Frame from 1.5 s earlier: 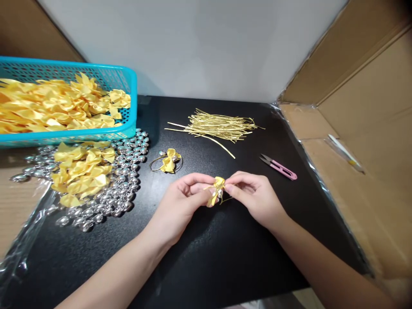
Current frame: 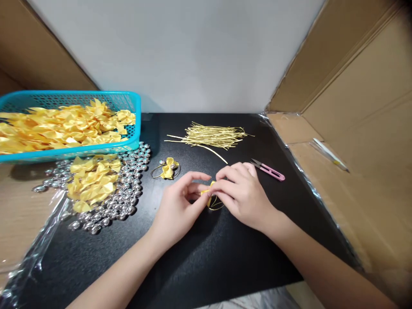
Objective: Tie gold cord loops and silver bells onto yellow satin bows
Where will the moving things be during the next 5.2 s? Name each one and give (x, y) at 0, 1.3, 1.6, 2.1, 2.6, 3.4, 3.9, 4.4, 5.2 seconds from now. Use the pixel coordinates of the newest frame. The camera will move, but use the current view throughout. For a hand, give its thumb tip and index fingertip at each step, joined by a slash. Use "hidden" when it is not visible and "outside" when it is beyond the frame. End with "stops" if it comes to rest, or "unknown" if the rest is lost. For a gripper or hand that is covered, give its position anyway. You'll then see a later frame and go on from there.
yellow satin bow with gold loop and bell: (211, 191) (211, 197) (209, 201) (214, 192) (214, 188) stops
thin gold thread: hidden hidden hidden (214, 205) (206, 182) (215, 172) (250, 153) (251, 168) (251, 183)
right hand: (215, 188)/(212, 193) (210, 192)/(208, 198) (212, 193)/(209, 202) (206, 179)/(205, 185) (206, 161)/(209, 167) (223, 121)/(232, 131) (306, 66)/(333, 67) unknown

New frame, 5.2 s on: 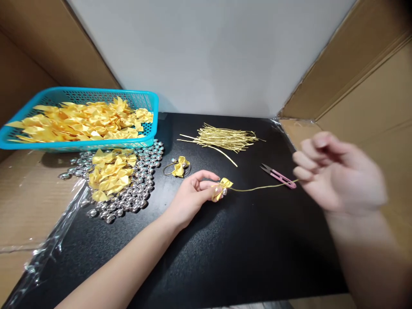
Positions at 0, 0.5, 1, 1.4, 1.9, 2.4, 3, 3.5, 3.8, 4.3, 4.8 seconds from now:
thin gold thread: (264, 187) (278, 180) (273, 186) (269, 191) (264, 197) (273, 183) (267, 196) (267, 193) (268, 190) (270, 187) (264, 173)
left hand: (225, 188)/(217, 182) (224, 190)/(218, 184) (229, 189)/(221, 184) (232, 191)/(222, 186) (229, 193)/(221, 187) (218, 193)/(225, 190) (216, 193)/(225, 191) (218, 191)/(220, 186) (217, 193)/(222, 186) (217, 194)/(222, 187) (218, 194)/(221, 189)
right hand: (316, 134)/(323, 150) (379, 110)/(343, 117) (238, 194)/(229, 194) (235, 195)/(227, 198) (302, 151)/(309, 156) (370, 94)/(384, 144) unknown

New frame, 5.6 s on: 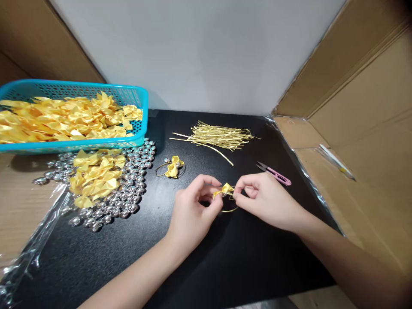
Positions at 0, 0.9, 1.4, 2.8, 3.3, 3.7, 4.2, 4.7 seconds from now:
yellow satin bow with gold loop and bell: (225, 191) (223, 192) (227, 205) (222, 200) (232, 216) (231, 213) (219, 190) (179, 162)
yellow satin bow with gold loop and bell: (173, 167) (173, 167) (173, 167) (221, 170) (219, 171) (213, 175) (213, 164) (201, 166)
thin gold thread: hidden hidden (231, 191) (219, 188) hidden hidden hidden hidden
left hand: (221, 195)/(218, 190) (221, 199)/(220, 193) (222, 212)/(223, 206) (217, 203)/(215, 177) (222, 219)/(242, 203) (221, 216)/(239, 193) (215, 192)/(205, 161) (180, 164)/(154, 148)
right hand: (237, 198)/(238, 204) (230, 195)/(230, 201) (188, 175)/(189, 172) (220, 150)/(223, 152) (217, 152)/(222, 155) (214, 159)/(217, 162) (216, 150)/(220, 152) (179, 155)/(184, 162)

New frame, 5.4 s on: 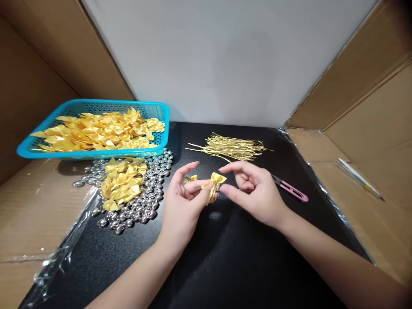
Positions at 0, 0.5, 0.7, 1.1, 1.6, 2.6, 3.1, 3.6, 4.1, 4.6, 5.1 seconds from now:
yellow satin bow with gold loop and bell: (216, 183) (229, 191) (234, 195) (231, 202) (233, 200) (236, 198) (232, 196) stops
left hand: (220, 184)/(198, 166) (230, 197)/(212, 171) (231, 199)/(217, 173) (228, 195)/(219, 173) (236, 207)/(227, 195) (228, 208)/(231, 212) (232, 206)/(220, 202) (231, 200)/(231, 196) (229, 201)/(227, 202) (231, 200)/(227, 202) (232, 199)/(224, 196)
right hand: (222, 186)/(221, 176) (234, 200)/(244, 200) (233, 198)/(235, 192) (236, 196)/(233, 197) (239, 200)/(238, 198) (242, 193)/(242, 199) (239, 198)/(240, 201) (236, 198)/(237, 202) (237, 195)/(238, 201) stops

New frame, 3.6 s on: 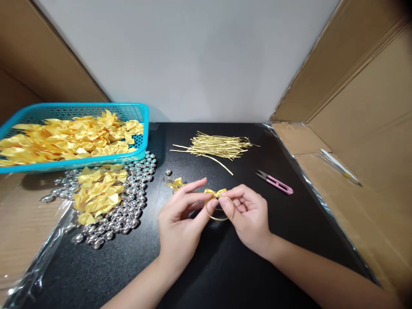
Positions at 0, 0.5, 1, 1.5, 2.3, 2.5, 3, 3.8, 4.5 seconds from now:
yellow satin bow with gold loop and bell: (216, 195) (214, 196) (214, 196) (213, 196) (212, 196) (212, 199) (216, 204) (209, 201) (214, 195)
left hand: (215, 202)/(213, 198) (213, 202)/(210, 205) (214, 202)/(210, 204) (216, 200)/(207, 198) (215, 196)/(220, 191) (215, 199)/(221, 191) (217, 209)/(217, 207) (218, 201)/(215, 197) (216, 195)/(207, 185)
right hand: (220, 200)/(221, 203) (219, 197)/(222, 202) (220, 197)/(221, 201) (220, 195)/(221, 199) (220, 203)/(226, 198) (221, 200)/(219, 196) (221, 201)/(224, 206) (219, 205)/(223, 211) (219, 197)/(220, 203)

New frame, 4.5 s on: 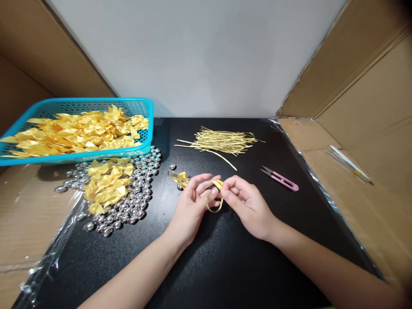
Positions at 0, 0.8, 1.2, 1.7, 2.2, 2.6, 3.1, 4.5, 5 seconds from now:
yellow satin bow with gold loop and bell: (217, 189) (218, 189) (220, 193) (220, 198) (216, 195) stops
thin gold thread: hidden (229, 203) (231, 205) (229, 190) hidden hidden hidden hidden hidden
left hand: (219, 189)/(210, 179) (223, 196)/(224, 191) (223, 198)/(227, 198) (224, 199)/(220, 197) (222, 195)/(217, 196) (220, 194)/(215, 195) (219, 197)/(218, 198) (227, 198)/(225, 192) (227, 199)/(229, 190)
right hand: (222, 190)/(223, 197) (227, 188)/(228, 194) (228, 186)/(229, 194) (229, 193)/(235, 194) (228, 199)/(224, 201) (233, 197)/(227, 199) (224, 196)/(224, 199) stops

